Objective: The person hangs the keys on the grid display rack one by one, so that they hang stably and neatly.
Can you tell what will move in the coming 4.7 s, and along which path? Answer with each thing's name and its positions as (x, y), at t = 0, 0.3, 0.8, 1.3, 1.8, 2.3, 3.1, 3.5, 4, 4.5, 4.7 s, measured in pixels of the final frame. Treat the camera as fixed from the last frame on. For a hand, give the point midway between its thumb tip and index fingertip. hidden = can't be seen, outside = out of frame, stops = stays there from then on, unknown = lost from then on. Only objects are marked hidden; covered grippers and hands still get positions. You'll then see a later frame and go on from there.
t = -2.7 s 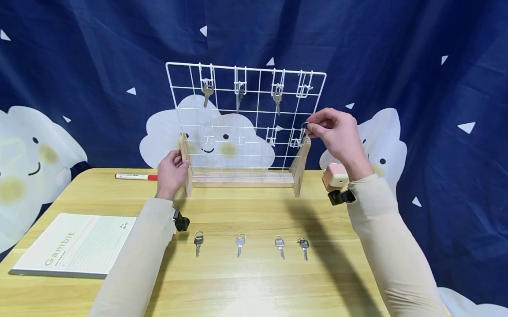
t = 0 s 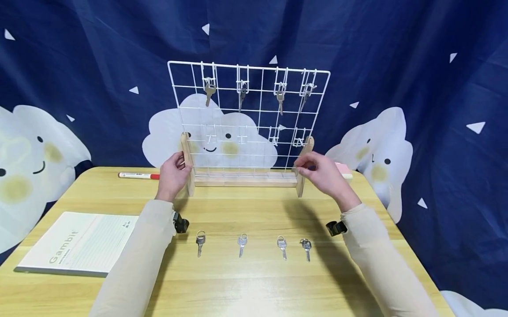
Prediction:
metal key with ring: (200, 242) (200, 242) (200, 242) (200, 242) (200, 242) (200, 242) (207, 244) (211, 231) (214, 212) (213, 198) (214, 194)
right hand: (296, 167) (288, 179) (270, 196) (246, 206) (223, 220) (204, 232) (204, 238) (209, 227) (214, 209) (211, 194) (211, 189)

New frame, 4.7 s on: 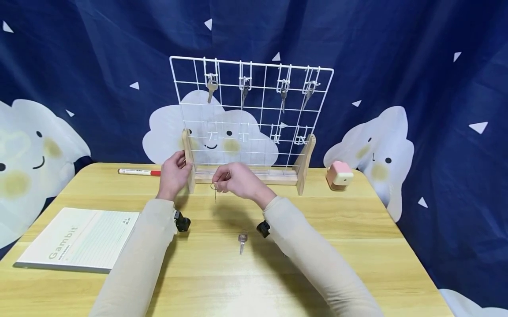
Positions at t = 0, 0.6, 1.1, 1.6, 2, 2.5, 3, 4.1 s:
metal key with ring: (215, 191) (211, 172) (209, 152) (211, 146) stops
right hand: (212, 187) (211, 163) (210, 143) (212, 138) (213, 141) (223, 161) (233, 196) (243, 233)

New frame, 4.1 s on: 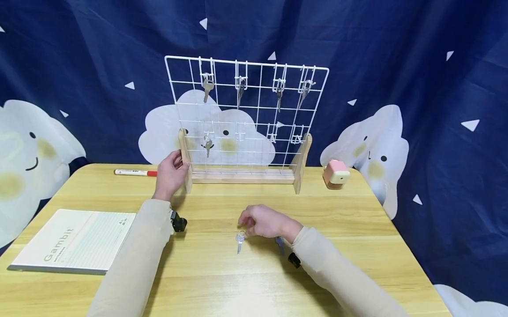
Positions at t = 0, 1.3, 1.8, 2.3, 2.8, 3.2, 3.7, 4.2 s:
metal key with ring: (240, 241) (240, 240) (242, 229) (243, 217) (238, 204) (239, 191) (242, 173) (240, 162)
right hand: (241, 233) (242, 233) (242, 223) (240, 211) (236, 199) (238, 185) (242, 166) (240, 154)

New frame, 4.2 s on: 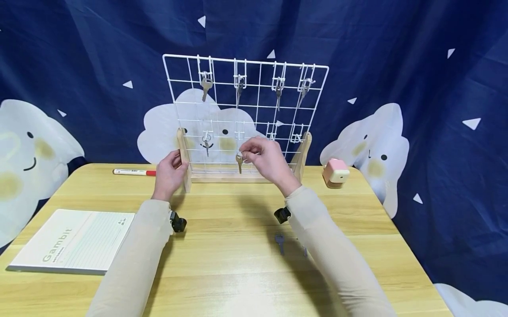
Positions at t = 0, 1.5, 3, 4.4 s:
metal key with ring: (239, 161) (238, 144) stops
right hand: (239, 153) (242, 144) (273, 207) (276, 238)

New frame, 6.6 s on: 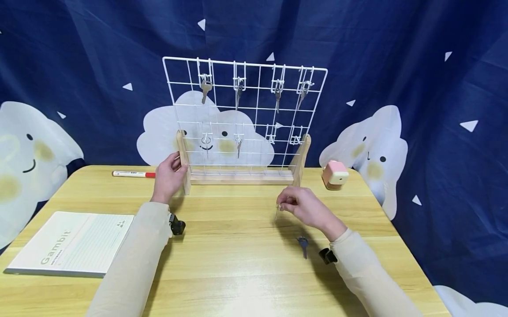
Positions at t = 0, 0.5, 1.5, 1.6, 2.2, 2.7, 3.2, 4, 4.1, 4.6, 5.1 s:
metal key with ring: (277, 211) (275, 197) (273, 169) (271, 165) (273, 150) (271, 147) stops
right hand: (278, 207) (276, 192) (274, 160) (274, 157) (277, 143) (275, 142) (277, 147) (290, 176) (289, 181) (294, 202) (298, 224)

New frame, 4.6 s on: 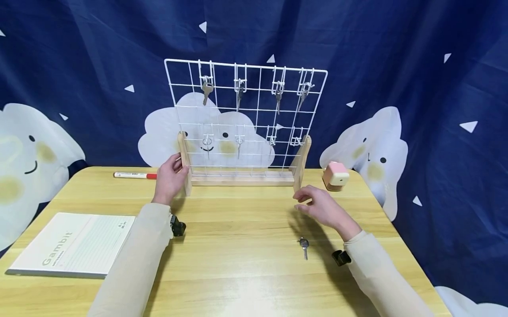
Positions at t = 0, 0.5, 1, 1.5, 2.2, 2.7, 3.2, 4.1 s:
metal key with ring: (304, 246) (304, 246) (304, 246) (304, 246) (300, 239) (297, 224) (295, 212) (295, 191)
right hand: (295, 202) (299, 225) (300, 239) (298, 239) (299, 230) (300, 218) (298, 205) (297, 185)

